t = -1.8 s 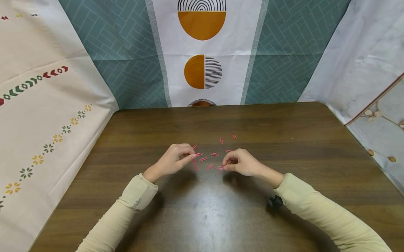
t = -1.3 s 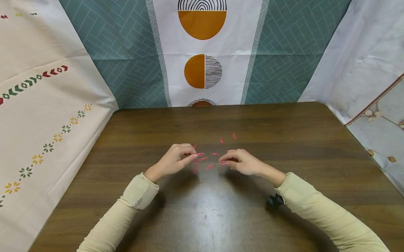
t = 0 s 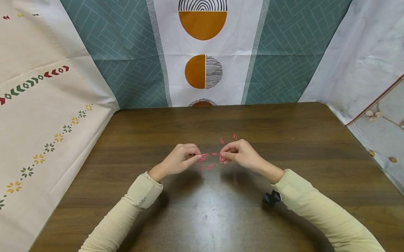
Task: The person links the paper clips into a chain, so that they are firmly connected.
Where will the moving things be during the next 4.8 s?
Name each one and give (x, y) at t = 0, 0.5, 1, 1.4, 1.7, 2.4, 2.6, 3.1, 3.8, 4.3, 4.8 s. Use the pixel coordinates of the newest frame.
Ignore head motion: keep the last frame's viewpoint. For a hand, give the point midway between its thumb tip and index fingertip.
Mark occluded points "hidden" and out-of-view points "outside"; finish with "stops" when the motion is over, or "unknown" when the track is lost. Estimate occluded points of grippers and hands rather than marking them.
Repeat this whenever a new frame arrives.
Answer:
pink paper clip chain: (200, 161) (202, 161) (205, 161) (205, 161) (205, 161) (205, 162) (205, 161) (211, 159) (204, 159) (200, 161) (196, 162)
pink paper clip: (221, 159) (218, 159) (214, 158) (214, 158) (215, 156) (215, 153) (214, 153) (213, 154) (208, 156) (206, 155) (204, 153)
left hand: (199, 159) (202, 159) (205, 159) (205, 160) (205, 160) (203, 162) (204, 163) (208, 160) (204, 161) (201, 160) (198, 159)
right hand: (219, 156) (216, 156) (213, 155) (213, 155) (215, 154) (217, 154) (216, 154) (214, 155) (217, 155) (226, 151) (228, 151)

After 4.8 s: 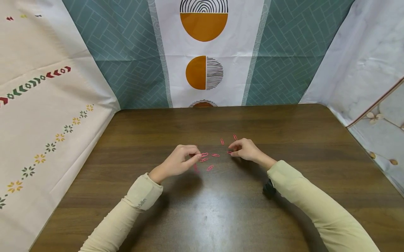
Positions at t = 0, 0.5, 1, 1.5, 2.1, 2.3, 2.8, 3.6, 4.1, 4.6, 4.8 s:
pink paper clip: (230, 153) (231, 152) (231, 152) (231, 153) (234, 161) (237, 162) (238, 161) (232, 160) (228, 154) (220, 153) (218, 155)
right hand: (228, 152) (226, 152) (228, 154) (228, 154) (232, 158) (235, 159) (238, 162) (234, 161) (229, 156) (223, 155) (220, 156)

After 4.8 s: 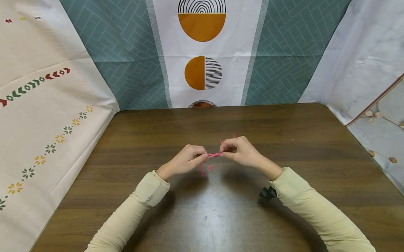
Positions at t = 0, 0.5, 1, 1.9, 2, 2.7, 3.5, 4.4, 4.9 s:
pink paper clip chain: (200, 165) (201, 165) (201, 165) (201, 165) (201, 165) (205, 167) (202, 167) (187, 168) (183, 167)
pink paper clip: (217, 155) (213, 156) (215, 155) (215, 155) (215, 155) (211, 156) (208, 156) (191, 156) (187, 155)
left hand: (204, 160) (205, 160) (205, 160) (204, 163) (203, 163) (208, 164) (203, 161) (186, 161) (182, 159)
right hand: (219, 156) (215, 157) (217, 157) (218, 157) (218, 156) (212, 156) (212, 157) (212, 166) (209, 168)

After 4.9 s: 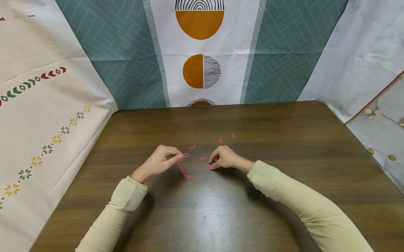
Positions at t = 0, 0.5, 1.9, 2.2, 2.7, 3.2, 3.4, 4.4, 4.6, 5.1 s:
pink paper clip chain: (181, 167) (180, 166) (183, 163) (185, 164) stops
pink paper clip: (186, 155) (184, 153) (190, 151) (191, 152) (193, 152) hidden hidden hidden hidden hidden
pink paper clip: (209, 167) (209, 168) (216, 158) (214, 155) (208, 151) (200, 149) (198, 149) (200, 150) stops
left hand: (180, 159) (179, 158) (184, 156) (186, 156) (188, 157) stops
right hand: (208, 167) (207, 169) (214, 161) (215, 157) (211, 153) (202, 149) (200, 149) (202, 151) stops

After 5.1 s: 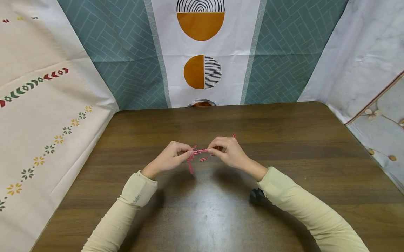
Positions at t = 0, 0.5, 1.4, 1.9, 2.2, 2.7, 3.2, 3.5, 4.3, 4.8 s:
pink paper clip chain: (189, 162) (190, 164) (198, 165) stops
right hand: (206, 152) (204, 150) (201, 152) (213, 146) (220, 142) (230, 136) stops

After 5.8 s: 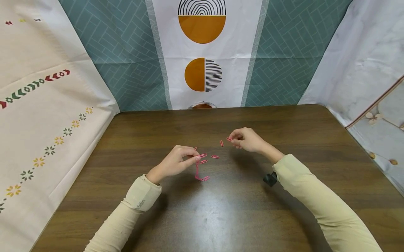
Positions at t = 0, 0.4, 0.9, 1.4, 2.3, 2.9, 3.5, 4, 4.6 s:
pink paper clip: (229, 139) (227, 144) (225, 147) (218, 149) (209, 152) stops
right hand: (229, 142) (229, 147) (226, 149) (220, 152) (209, 153) (212, 154) (209, 155) stops

